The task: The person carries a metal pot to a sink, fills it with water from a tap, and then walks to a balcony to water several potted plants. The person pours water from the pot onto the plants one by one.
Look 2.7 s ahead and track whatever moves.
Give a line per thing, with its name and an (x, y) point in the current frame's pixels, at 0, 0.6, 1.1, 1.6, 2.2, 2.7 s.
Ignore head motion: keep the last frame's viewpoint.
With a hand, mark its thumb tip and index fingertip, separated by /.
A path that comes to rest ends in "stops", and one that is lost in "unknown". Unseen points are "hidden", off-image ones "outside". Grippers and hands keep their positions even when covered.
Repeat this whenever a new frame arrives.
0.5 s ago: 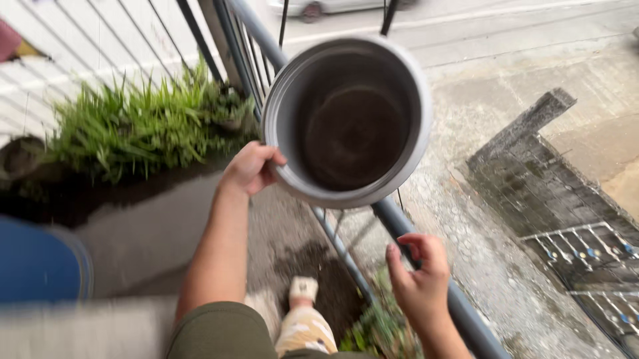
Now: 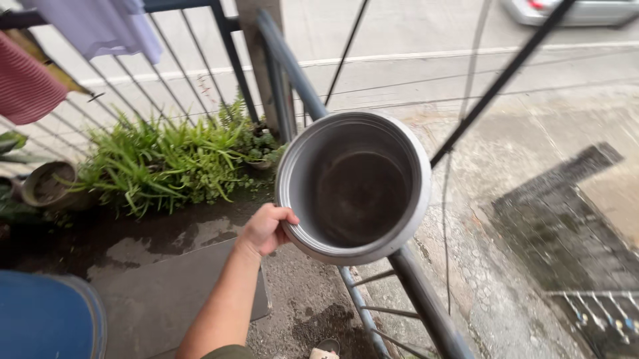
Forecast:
round metal pot: (353, 187) (259, 171) (183, 146) (120, 177) (93, 168) (30, 193)
left hand: (293, 215)/(296, 218) (208, 212)/(214, 213) (154, 194)/(159, 193) (109, 223)/(115, 221) (112, 198)/(114, 199) (42, 217)/(47, 220)
right hand: (443, 329)/(460, 329) (396, 247)/(403, 241) (262, 135)/(259, 137) (156, 149)/(155, 146) (103, 135)/(99, 135) (47, 161)/(48, 163)

